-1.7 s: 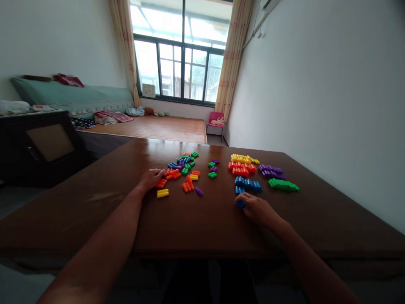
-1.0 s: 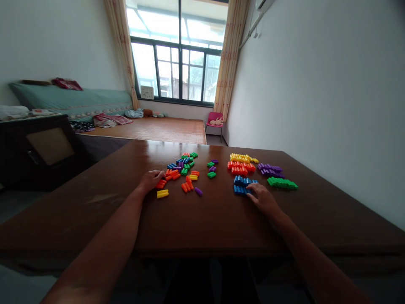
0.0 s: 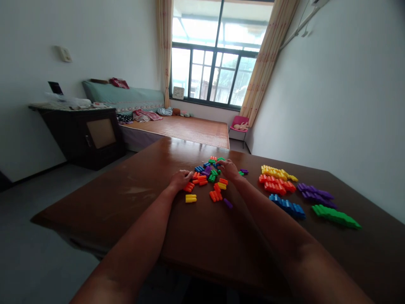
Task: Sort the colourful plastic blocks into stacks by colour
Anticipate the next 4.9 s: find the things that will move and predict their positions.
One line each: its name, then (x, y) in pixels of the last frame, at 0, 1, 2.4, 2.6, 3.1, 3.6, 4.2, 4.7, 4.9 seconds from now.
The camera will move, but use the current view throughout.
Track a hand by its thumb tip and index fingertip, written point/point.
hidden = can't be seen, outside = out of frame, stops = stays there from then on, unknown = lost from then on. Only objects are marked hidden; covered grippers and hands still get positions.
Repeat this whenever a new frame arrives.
blue block: (199, 169) (199, 169) (200, 167) (203, 165) (306, 211) (297, 219) hidden hidden hidden
blue block: hidden (207, 164) (207, 164) (207, 164) (207, 164) (207, 164) (207, 164) (205, 164) (218, 164)
right hand: (219, 168)/(216, 166) (285, 206)/(284, 205) (198, 170)/(198, 165) (204, 168)/(202, 163) (309, 215)/(311, 210) (302, 224)/(304, 222) (219, 173)/(216, 171) (204, 167)/(203, 164) (214, 166)/(212, 162)

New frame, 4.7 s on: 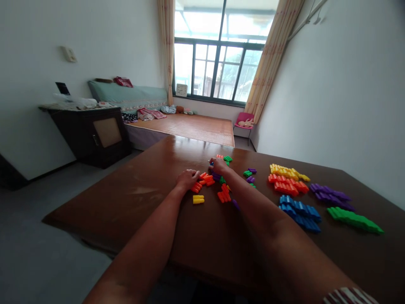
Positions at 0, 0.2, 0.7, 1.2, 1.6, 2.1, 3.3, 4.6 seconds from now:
blue block: (212, 163) (226, 163) (315, 211) (305, 213) (296, 208) hidden hidden hidden
purple block: (216, 177) (216, 177) (216, 177) (216, 177) (216, 177) (216, 177) (354, 196) hidden
right hand: (210, 166)/(210, 162) (222, 165)/(219, 160) (316, 217)/(314, 209) (308, 218)/(307, 213) (298, 212)/(294, 208) (224, 177)/(221, 174) (354, 195)/(356, 198) (223, 172)/(218, 169)

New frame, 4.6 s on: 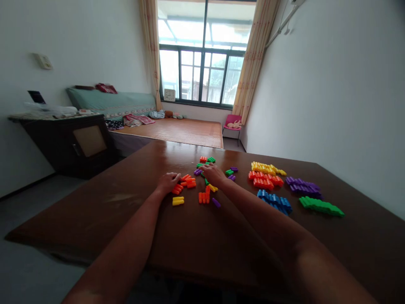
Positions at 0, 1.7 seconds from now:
purple block: (197, 172) (303, 180)
right hand: (204, 174)/(199, 171) (303, 177)/(308, 180)

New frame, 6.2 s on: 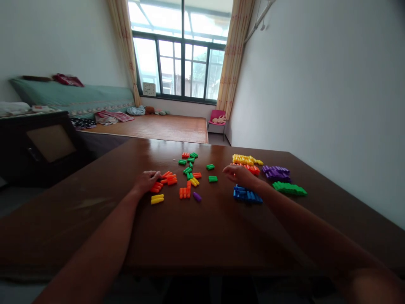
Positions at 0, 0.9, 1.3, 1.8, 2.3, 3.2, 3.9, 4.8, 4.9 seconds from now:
single purple block: (197, 197) (269, 164) (279, 169) hidden hidden hidden hidden hidden hidden
orange triple block: (185, 193) (185, 193) (185, 193) (185, 193) (185, 193) (185, 193) (187, 182) (192, 181) (195, 179)
orange triple block: (185, 155) (185, 155) (185, 155) (185, 155) (185, 157) (191, 168) stops
left hand: (161, 173)/(161, 179) (161, 173)/(160, 178) (162, 173)/(161, 178) (161, 173)/(162, 180) (161, 171)/(162, 181) (185, 177)/(187, 175) (187, 176)/(190, 176) (192, 180)/(192, 178) (190, 177)/(190, 175)
right hand: (228, 176)/(225, 174) (269, 165)/(269, 164) (277, 168)/(279, 170) (201, 173)/(199, 172) (181, 157)/(183, 155) (202, 184)/(192, 180) (200, 183)/(197, 181) (197, 182)/(196, 179) (200, 179)/(200, 176)

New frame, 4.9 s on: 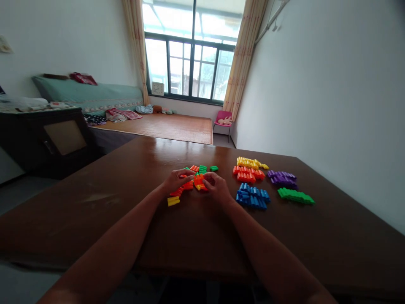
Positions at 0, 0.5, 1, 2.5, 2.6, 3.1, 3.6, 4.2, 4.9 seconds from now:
orange triple block: (199, 180) (263, 178) hidden hidden hidden hidden hidden hidden hidden
orange block: (188, 186) (188, 186) (188, 186) (261, 173) (262, 176) hidden hidden hidden hidden
orange block: hidden (185, 178) (185, 178) (185, 178) (185, 178) (185, 178) (185, 178) (185, 181) (212, 174)
left hand: (193, 178)/(194, 176) (184, 170)/(185, 171) (185, 173)/(186, 174) (188, 173)/(187, 171) (186, 172)/(185, 171) (180, 170)/(180, 169) (181, 178)/(182, 177) (186, 185)/(187, 179) (194, 178)/(192, 178)
right hand: (203, 180)/(203, 178) (268, 179)/(268, 180) (255, 168)/(253, 165) (262, 167)/(265, 166) (265, 172)/(269, 173) (261, 167)/(261, 171) (207, 189)/(203, 186) (209, 184)/(207, 179) (214, 173)/(211, 170)

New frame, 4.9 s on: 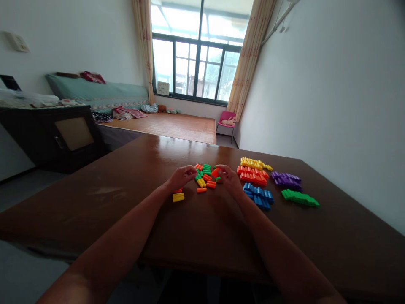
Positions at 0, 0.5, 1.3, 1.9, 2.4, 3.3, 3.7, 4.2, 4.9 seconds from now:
orange block: (216, 172) (270, 179) hidden hidden hidden hidden hidden hidden hidden
orange triple block: (178, 188) (178, 188) (179, 188) (203, 180) (228, 168) (269, 181) hidden hidden hidden
yellow double block: (201, 182) (201, 182) (201, 182) (201, 182) (201, 182) (201, 182) (199, 185) (197, 189) (193, 187)
orange double block: (211, 184) (211, 184) (211, 184) (211, 184) (211, 184) (211, 184) (211, 184) (212, 188) (266, 177)
left hand: (198, 176)/(196, 175) (192, 171)/(190, 171) (181, 192)/(185, 184) (200, 180)/(198, 177) (203, 180)/(202, 177) (195, 173)/(194, 174) (201, 186)/(205, 186) (203, 198)/(205, 191) (201, 192)/(203, 188)
right hand: (218, 172)/(216, 168) (272, 173)/(273, 172) (270, 174)/(269, 169) (212, 190)/(210, 180) (233, 173)/(231, 169) (273, 180)/(273, 181) (242, 175)/(238, 171) (213, 190)/(211, 189) (266, 175)/(270, 178)

